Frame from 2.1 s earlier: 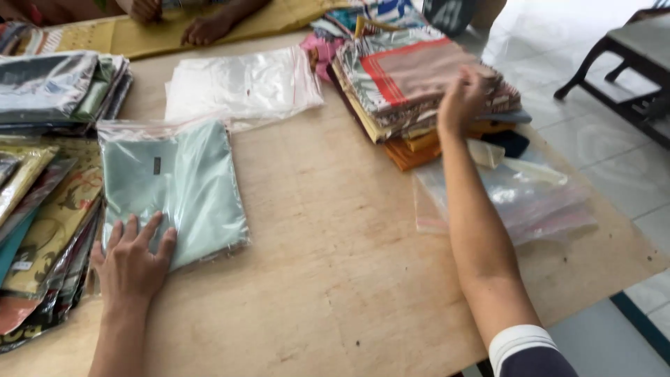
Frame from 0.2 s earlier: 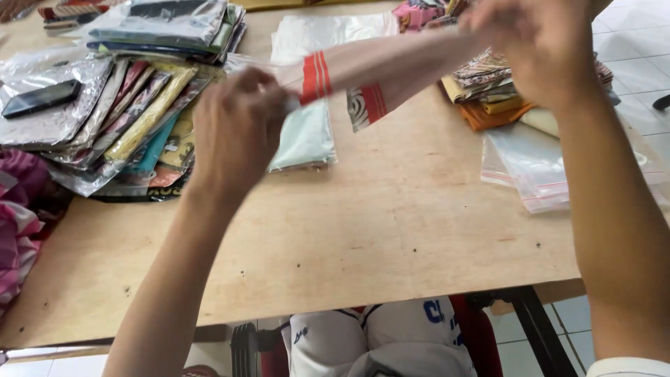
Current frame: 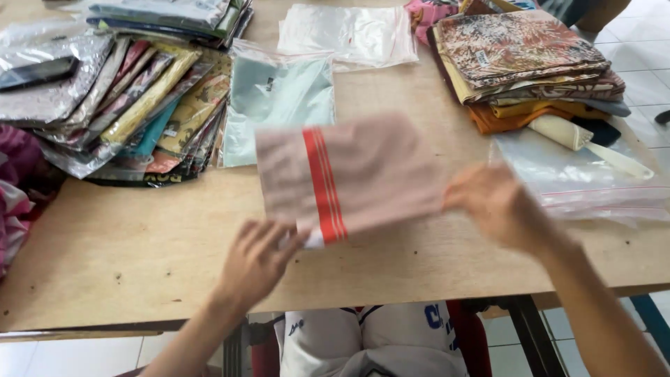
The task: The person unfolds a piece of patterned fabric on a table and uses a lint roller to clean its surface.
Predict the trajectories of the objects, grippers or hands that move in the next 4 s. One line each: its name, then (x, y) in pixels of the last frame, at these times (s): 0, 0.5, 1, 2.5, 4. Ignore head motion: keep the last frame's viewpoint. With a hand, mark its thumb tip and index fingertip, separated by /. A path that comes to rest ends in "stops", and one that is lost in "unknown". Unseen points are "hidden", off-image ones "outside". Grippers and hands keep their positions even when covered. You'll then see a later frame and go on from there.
brown patterned scarf with red border: (351, 178) (345, 206) (356, 207) (357, 214) hidden
left hand: (284, 239)/(311, 228) (276, 281)/(278, 265) (311, 196)/(296, 180) (366, 171)/(362, 166) unknown
right hand: (457, 200)/(449, 206) (403, 263)/(398, 246) (398, 150)/(405, 132) (384, 178)/(387, 172) (398, 62)/(372, 50)

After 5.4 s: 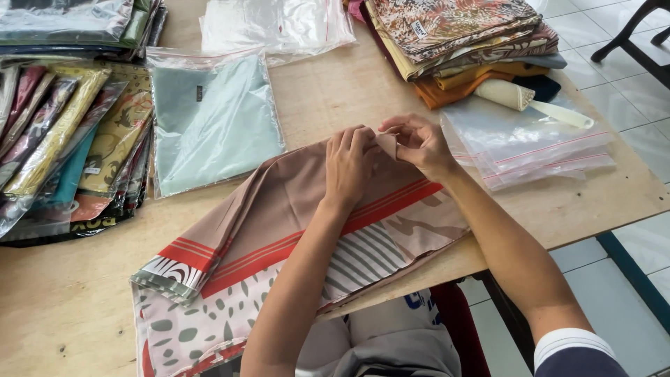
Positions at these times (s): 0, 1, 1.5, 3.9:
brown patterned scarf with red border: (309, 239) (305, 240) (314, 235) (336, 315)
left hand: (380, 151)/(372, 135) (373, 153)/(369, 147) (360, 171)/(352, 162) (57, 344)/(61, 347)
right hand: (385, 144)/(384, 121) (381, 155)/(386, 148) (405, 141)/(416, 145) (574, 172)/(589, 171)

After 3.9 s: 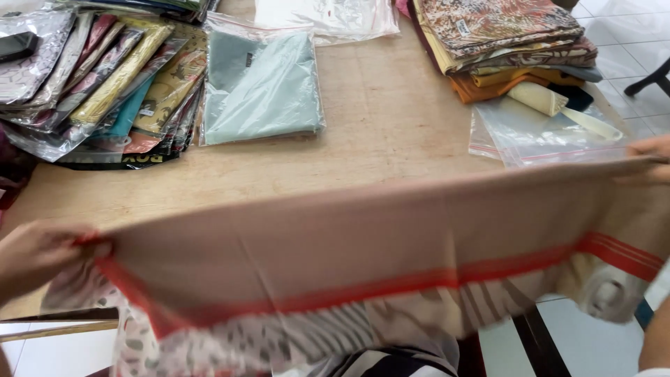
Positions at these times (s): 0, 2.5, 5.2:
brown patterned scarf with red border: (356, 267) hidden (356, 230)

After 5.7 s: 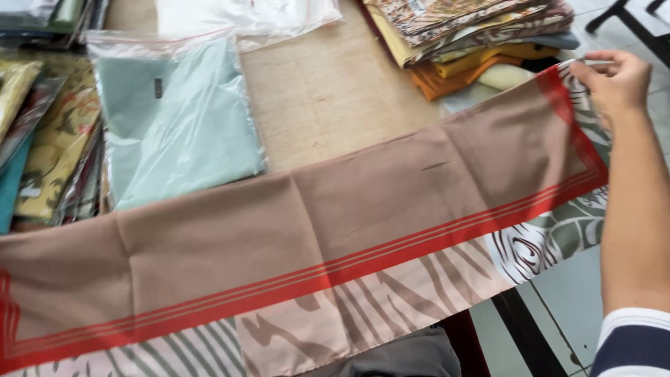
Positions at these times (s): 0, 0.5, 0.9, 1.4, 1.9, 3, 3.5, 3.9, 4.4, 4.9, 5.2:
cream lint roller: (513, 78) (513, 78) (555, 72) (575, 103) (501, 146) (645, 172) (621, 218) (474, 267) (650, 200) (567, 171) (564, 165)
right hand: (577, 63)/(591, 56) (585, 117)/(576, 110) (618, 83)/(606, 69) (576, 157)/(586, 158) (516, 183)/(532, 181) (630, 211)/(646, 230) (627, 268)/(641, 285) (524, 321)/(532, 317) (645, 254)/(658, 277) (572, 218)/(584, 242) (571, 217)/(579, 239)

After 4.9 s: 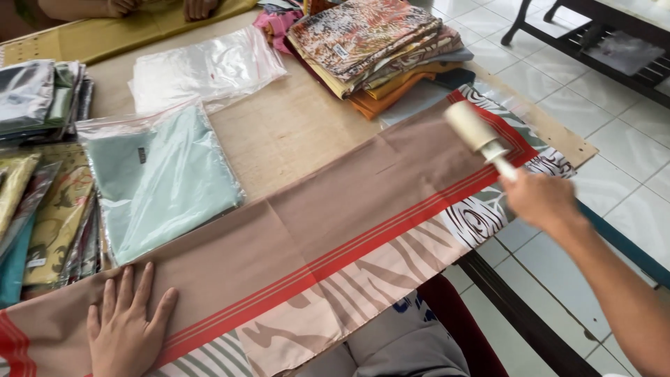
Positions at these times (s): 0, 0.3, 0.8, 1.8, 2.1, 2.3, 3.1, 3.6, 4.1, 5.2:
cream lint roller: (485, 141) (481, 137) (420, 147) (354, 255) (319, 234) (357, 195) (461, 193) (413, 258) (592, 171) (428, 147)
left hand: (171, 292)/(147, 263) (170, 293)/(147, 264) (169, 292)/(145, 263) (290, 268)/(281, 213) (251, 245)/(245, 223) stops
right hand: (504, 178)/(521, 196) (502, 178)/(516, 194) (456, 171)/(464, 171) (381, 280)/(383, 269) (338, 263)/(353, 258) (374, 217)/(382, 219) (466, 218)/(481, 232) (437, 283)/(444, 273) (589, 191)/(602, 201) (449, 162)/(450, 152)

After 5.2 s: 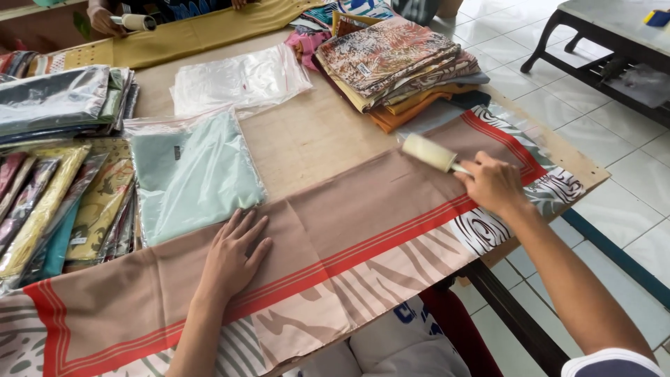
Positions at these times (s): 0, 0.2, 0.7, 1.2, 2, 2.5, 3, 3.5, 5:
cream lint roller: (442, 159) (479, 131) (404, 176) (340, 219) (460, 154) (362, 240) (431, 209) (456, 214) (390, 257)
left hand: (268, 241)/(266, 217) (268, 241)/(267, 216) (268, 236)/(253, 198) (281, 243)/(262, 201) (274, 239)/(262, 212) (273, 243)/(262, 216) (274, 242)/(263, 216) (277, 243)/(265, 216) (309, 268)/(293, 220)
right hand: (462, 175)/(463, 166) (489, 149)/(493, 148) (431, 194)/(429, 183) (352, 246)/(359, 241) (460, 172)/(470, 174) (381, 257)/(389, 255) (444, 242)/(452, 243) (470, 239)/(477, 233) (410, 291)/(408, 285)

